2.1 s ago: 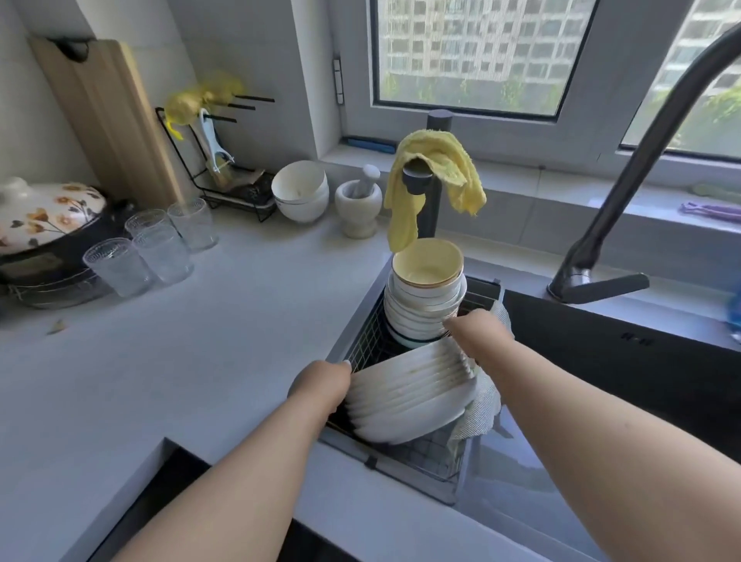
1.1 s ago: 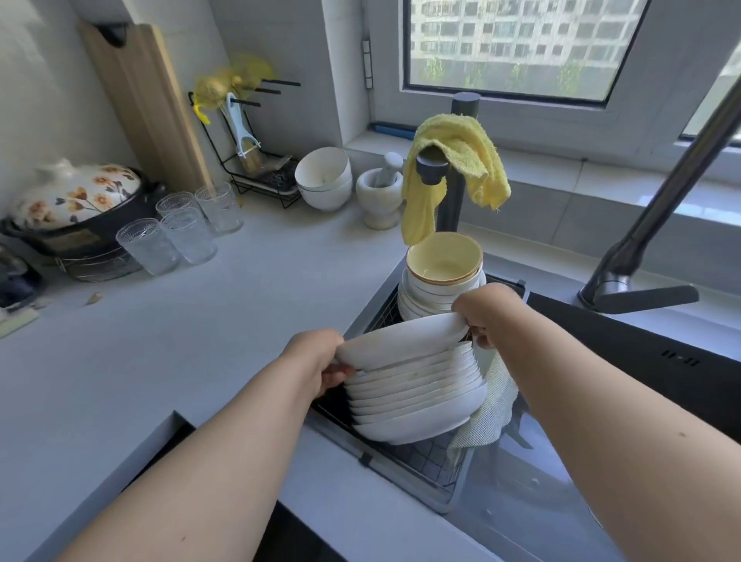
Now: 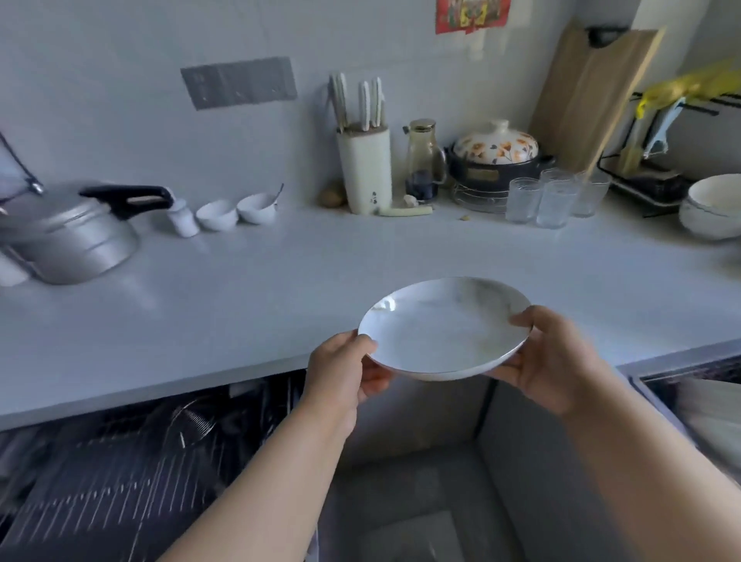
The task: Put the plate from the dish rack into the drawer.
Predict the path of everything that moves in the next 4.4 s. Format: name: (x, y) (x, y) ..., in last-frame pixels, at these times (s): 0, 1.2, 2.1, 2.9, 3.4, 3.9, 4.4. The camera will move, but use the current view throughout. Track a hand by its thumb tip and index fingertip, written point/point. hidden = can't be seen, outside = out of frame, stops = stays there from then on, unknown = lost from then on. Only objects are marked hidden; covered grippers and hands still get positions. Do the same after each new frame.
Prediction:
white marbled plate: (446, 328) (48, 491) outside outside outside outside outside
left hand: (372, 349)/(384, 339) outside outside outside outside outside outside
right hand: (507, 321)/(486, 313) (64, 461)/(57, 464) outside/(7, 460) outside outside outside outside/(21, 462)

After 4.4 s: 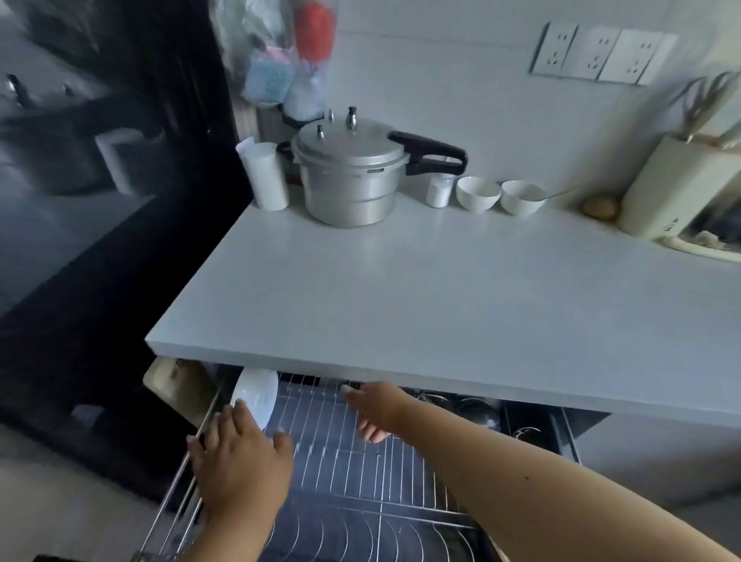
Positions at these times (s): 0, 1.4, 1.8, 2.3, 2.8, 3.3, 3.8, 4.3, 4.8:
white marbled plate: hidden outside outside outside outside outside outside (647, 366) (370, 429)
left hand: (275, 438)/(233, 412) outside outside outside outside outside outside (590, 364)/(607, 364) (293, 447)/(312, 457)
right hand: (343, 392)/(351, 416) outside outside outside outside outside outside outside (445, 432)/(418, 404)

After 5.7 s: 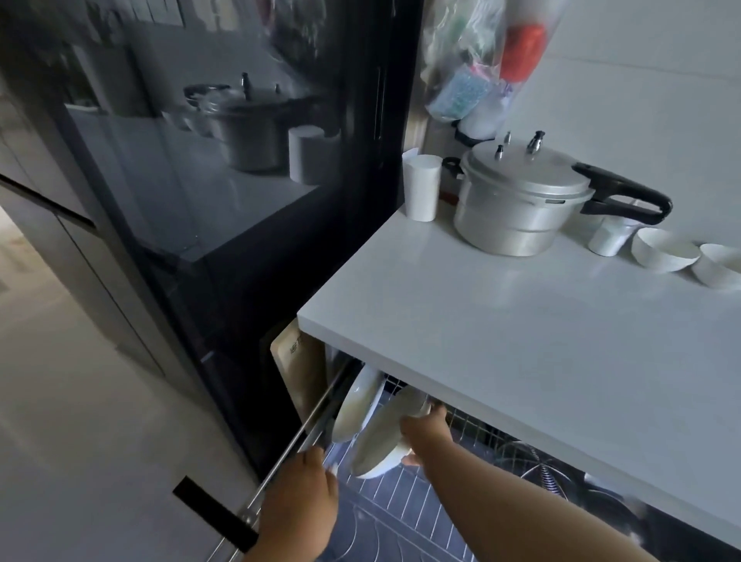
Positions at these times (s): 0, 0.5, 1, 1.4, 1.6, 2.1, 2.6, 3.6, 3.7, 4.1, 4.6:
white marbled plate: (388, 433) (379, 423) (366, 425) (363, 420) (364, 419) (370, 407) stops
left hand: (340, 474)/(326, 459) (311, 462)/(299, 458) (308, 467)/(290, 455) (307, 466)/(288, 455) (305, 468)/(287, 454) (341, 445)/(329, 413) (576, 451)/(557, 407) unknown
right hand: (403, 426)/(433, 403) (387, 398)/(393, 410) (368, 388)/(375, 397) (362, 384)/(375, 389) (370, 389)/(378, 387) (380, 401)/(379, 430) (613, 403)/(593, 441) unknown

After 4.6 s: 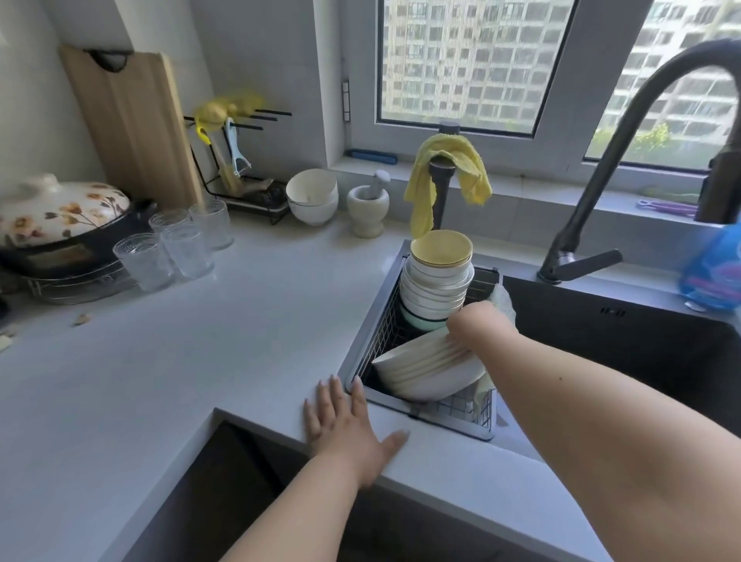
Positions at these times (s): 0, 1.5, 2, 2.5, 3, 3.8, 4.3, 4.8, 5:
white marbled plate: (417, 349) (236, 476) outside hidden hidden hidden hidden hidden hidden
left hand: (401, 423)/(349, 374) (158, 475)/(212, 455) unknown
right hand: (462, 333)/(471, 329) (338, 395)/(325, 354) outside unknown

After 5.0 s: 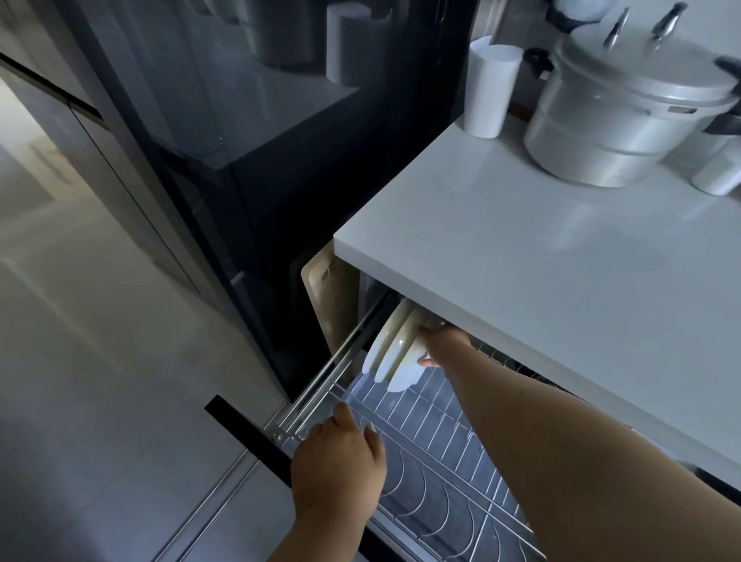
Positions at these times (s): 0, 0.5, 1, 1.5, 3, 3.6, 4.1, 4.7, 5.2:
left hand: (371, 453)/(347, 442) (369, 418)/(346, 406) (408, 414)/(393, 409) outside unknown
right hand: (419, 325)/(428, 335) (416, 337)/(441, 336) (495, 390)/(486, 405) outside unknown

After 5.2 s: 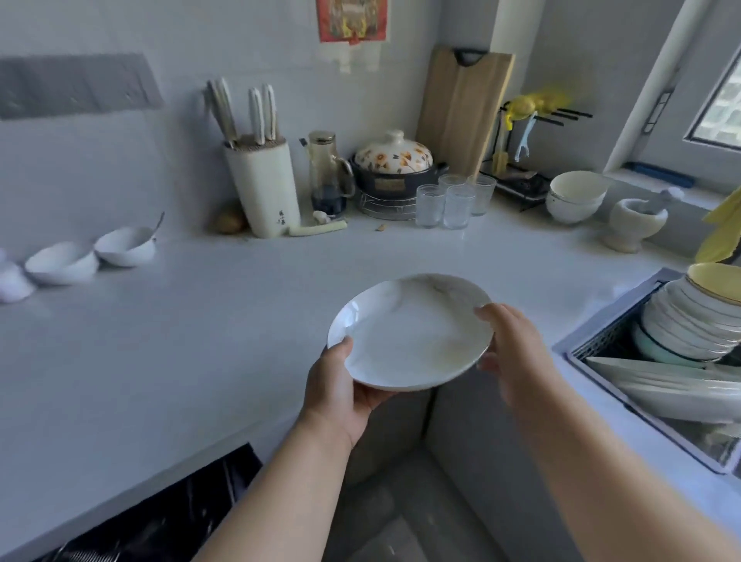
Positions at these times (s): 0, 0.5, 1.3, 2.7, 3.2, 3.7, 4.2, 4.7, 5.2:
white marbled plate: (410, 331) (105, 436) outside outside outside outside outside outside outside
left hand: (357, 338)/(368, 328) outside/(33, 466) outside outside outside outside outside outside outside
right hand: (475, 311)/(470, 315) (176, 384)/(162, 397) outside outside outside outside outside outside outside/(1, 527)

